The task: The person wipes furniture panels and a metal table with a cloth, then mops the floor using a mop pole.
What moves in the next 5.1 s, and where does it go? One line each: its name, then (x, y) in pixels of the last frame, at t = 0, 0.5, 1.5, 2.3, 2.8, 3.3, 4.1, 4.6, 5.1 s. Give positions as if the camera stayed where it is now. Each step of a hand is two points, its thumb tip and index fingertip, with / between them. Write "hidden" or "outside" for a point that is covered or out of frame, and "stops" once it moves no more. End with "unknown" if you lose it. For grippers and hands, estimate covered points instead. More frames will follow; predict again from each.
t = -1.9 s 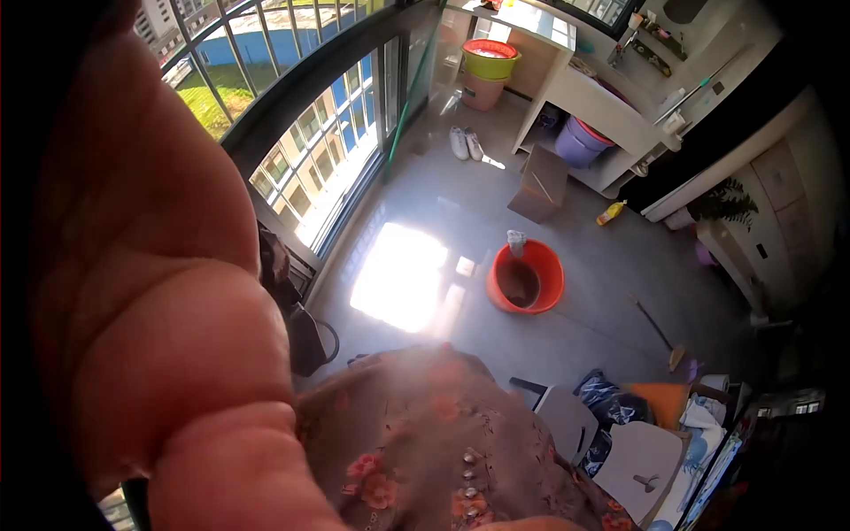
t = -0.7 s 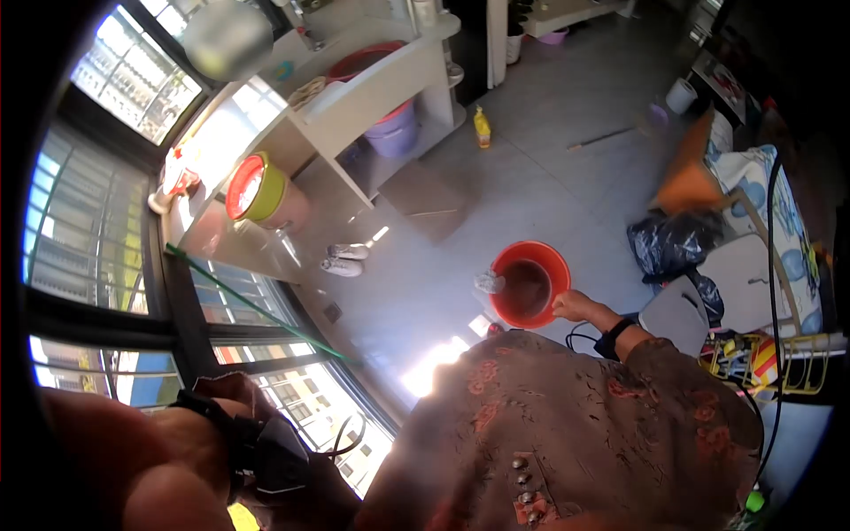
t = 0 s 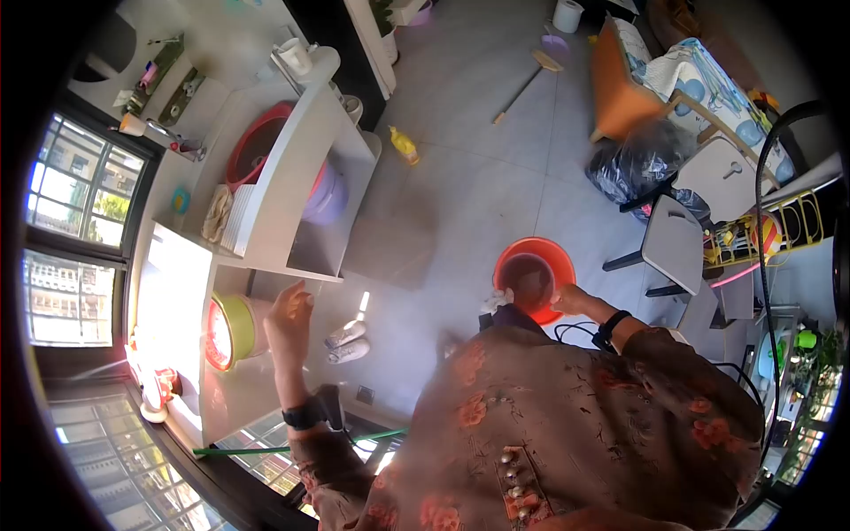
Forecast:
metal mop pole with teal collar and grip: (283, 69) (283, 69) outside outside (274, 21) outside (559, 36) (570, 87) (613, 214)
left hand: (305, 300)/(298, 282) (334, 168)/(334, 165) (261, 43)/(262, 47) (243, 17)/(243, 28) outside outside (463, 89)/(454, 88) (438, 97)/(433, 92) (428, 137)/(421, 130)
right hand: (550, 309)/(556, 309) (555, 269)/(559, 269) (533, 149)/(536, 151) (534, 159)/(537, 162) (537, 178)/(539, 183) (542, 179)/(543, 178) (549, 81)/(542, 84) (571, 126)/(562, 129) (602, 231)/(601, 224)

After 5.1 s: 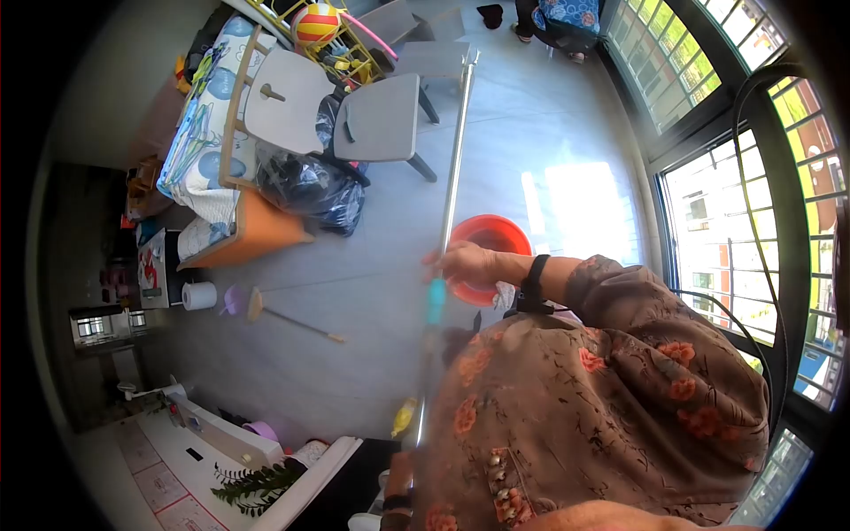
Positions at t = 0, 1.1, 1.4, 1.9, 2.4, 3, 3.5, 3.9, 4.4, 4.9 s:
metal mop pole with teal collar and grip: (436, 300) (508, 96) (507, 51) (490, 12) outside outside outside outside outside outside
dark brown cloth: (490, 16) (490, 16) (490, 16) (490, 16) (490, 16) (480, 9) (470, 8) (461, 9) (452, 7) (452, 7)
left hand: (421, 454)/(414, 457) (499, 280)/(489, 290) (521, 220)/(512, 229) (497, 94)/(491, 104) (507, 31)/(504, 41) (508, 12)/(509, 16) (515, 1)/(515, 5) (511, 5)/(512, 10) outside/(517, 5) (523, 7)/(524, 12)
right hand: (438, 265)/(427, 262) (501, 115)/(500, 125) (504, 74)/(501, 82) (485, 47)/(489, 52) (488, 23)/(495, 26) (486, 12)/(488, 13) (490, 8)/(491, 8) (477, 4)/(477, 3) (478, 1)/outside (486, 4)/(485, 3)

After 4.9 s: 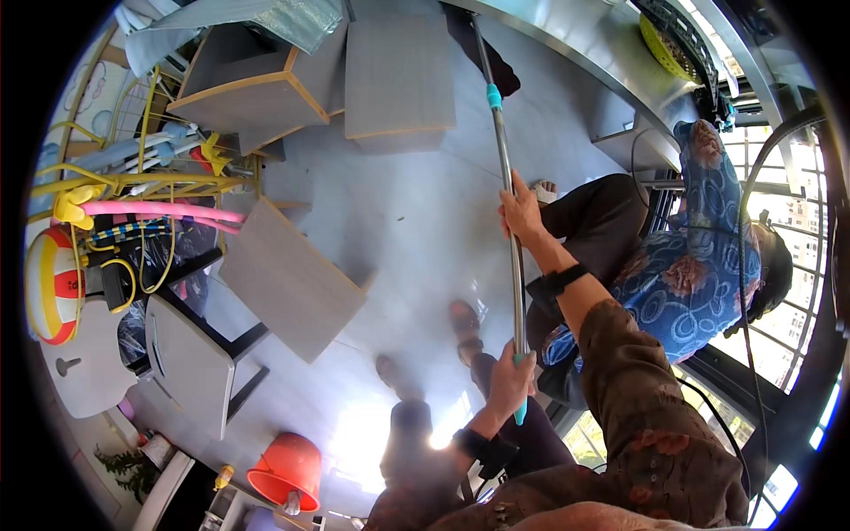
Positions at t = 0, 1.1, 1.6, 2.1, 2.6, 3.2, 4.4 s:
metal mop pole with teal collar and grip: (494, 97) (489, 120) (454, 80) (462, 70) (510, 91) (549, 159) (545, 188)
dark brown cloth: (483, 52) (482, 46) (481, 41) (481, 43) (474, 43) (524, 51) (552, 70)
left hand: (534, 353)/(529, 348) (521, 382)/(513, 366) (566, 311)/(557, 293) (519, 334)/(522, 330) (501, 356)/(507, 351) (489, 397)/(495, 394) (419, 411)/(421, 402)
right hand: (503, 194)/(511, 171) (502, 220)/(510, 192) (505, 162)/(508, 140) (526, 146)/(523, 128) (550, 180)/(550, 164) (524, 245)/(531, 230) (485, 273)/(507, 259)

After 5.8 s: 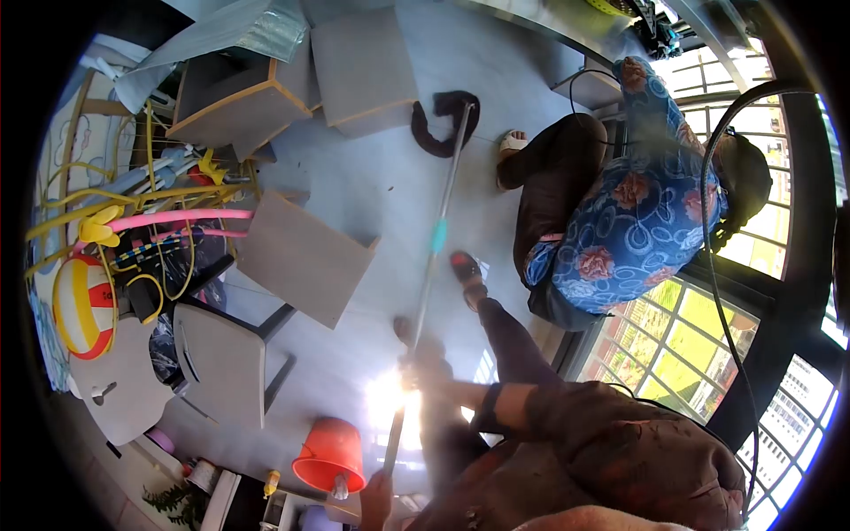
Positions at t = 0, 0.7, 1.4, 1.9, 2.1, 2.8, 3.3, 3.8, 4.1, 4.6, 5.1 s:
metal mop pole with teal collar and grip: (440, 235) (459, 194) (477, 180) (436, 184) (422, 179) (504, 88) (436, 115) (471, 101) (476, 96) (495, 82) (501, 82)
dark brown cloth: (444, 119) (465, 84) (485, 72) (460, 72) (456, 75) (516, 37) (501, 34) (483, 44) (479, 50) (500, 46) (501, 46)
left hand: (388, 471)/(392, 472) (393, 438)/(396, 434) (373, 409)/(375, 406) (336, 432)/(343, 429) (321, 408)/(326, 404) (375, 246)/(373, 259) (251, 323)/(254, 324) (359, 286)/(358, 284) (376, 246)/(376, 246) (403, 208)/(404, 213) (394, 246)/(394, 238)
right hand: (405, 356)/(413, 347) (416, 305)/(428, 298) (421, 276)/(430, 277) (381, 296)/(396, 291) (368, 276)/(382, 274) (454, 149)/(461, 155) (348, 192)/(363, 195) (427, 170)/(436, 173) (447, 151)/(452, 156) (472, 128)/(473, 133) (461, 146)/(465, 149)

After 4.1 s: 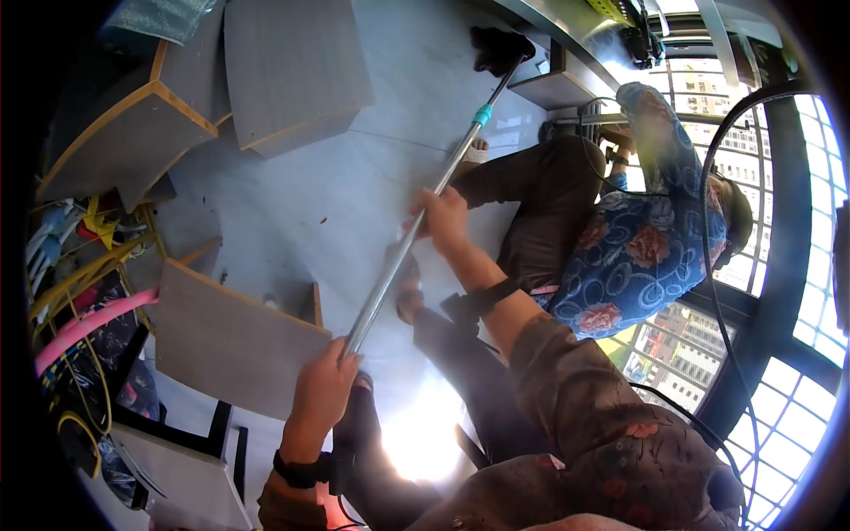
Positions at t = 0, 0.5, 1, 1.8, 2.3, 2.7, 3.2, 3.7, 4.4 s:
metal mop pole with teal collar and grip: (483, 115) (506, 97) (516, 98) (501, 107) (504, 107) (484, 111) (502, 82) (515, 127) (494, 158)
dark brown cloth: (499, 49) (523, 48) (525, 49) (529, 55) (528, 51) (537, 43) (539, 31) (548, 35) (559, 40)
left hand: (357, 356)/(351, 350) (384, 292)/(379, 292) (372, 339)/(366, 325) (380, 319)/(374, 309) (395, 316)/(388, 304) (349, 375)/(341, 362) (394, 356)/(385, 349) (405, 420)/(392, 409) (366, 476)/(356, 467)
right hand: (425, 189)/(428, 194) (453, 153)/(452, 158) (446, 182)/(448, 184) (443, 172)/(442, 175) (453, 169)/(453, 172) (410, 196)/(416, 199) (436, 170)/(441, 173) (448, 227)/(449, 226) (412, 275)/(420, 275)

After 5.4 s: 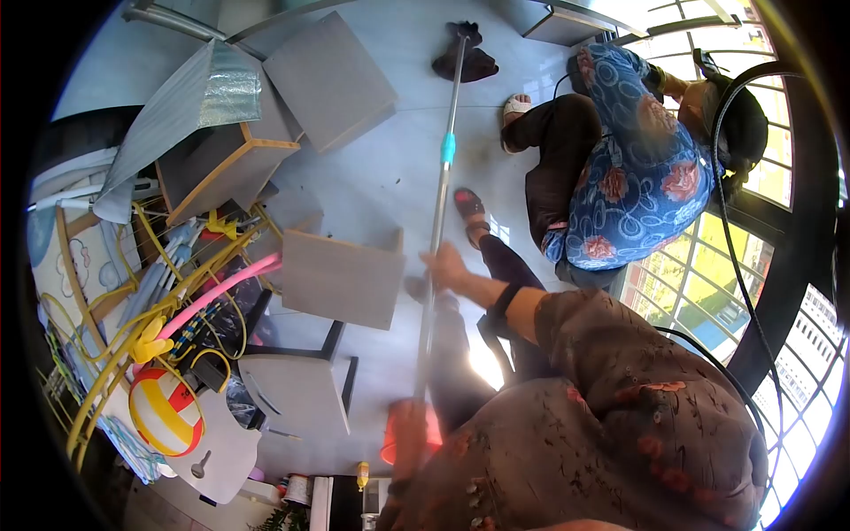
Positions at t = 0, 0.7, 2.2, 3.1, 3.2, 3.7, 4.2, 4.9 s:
metal mop pole with teal collar and grip: (448, 149) (468, 173) (481, 137) (477, 161) (475, 155) (487, 136) (426, 264) (414, 307)
dark brown cloth: (464, 57) (470, 117) (503, 65) (508, 52) (508, 52) (508, 54) (465, 137) (450, 143)
left hand: (417, 407)/(419, 407) (404, 413)/(402, 411) (430, 388)/(427, 387) (437, 416)/(432, 412) (441, 416)/(435, 411) (431, 399)/(429, 393) (400, 488)/(396, 481) (396, 518)/(391, 514)
right hand: (420, 259)/(429, 262) (425, 272)/(429, 282) (441, 238)/(445, 250) (440, 277)/(444, 287) (441, 269)/(445, 281) (447, 240)/(452, 252) (396, 368)/(407, 373) (396, 425)/(407, 425)

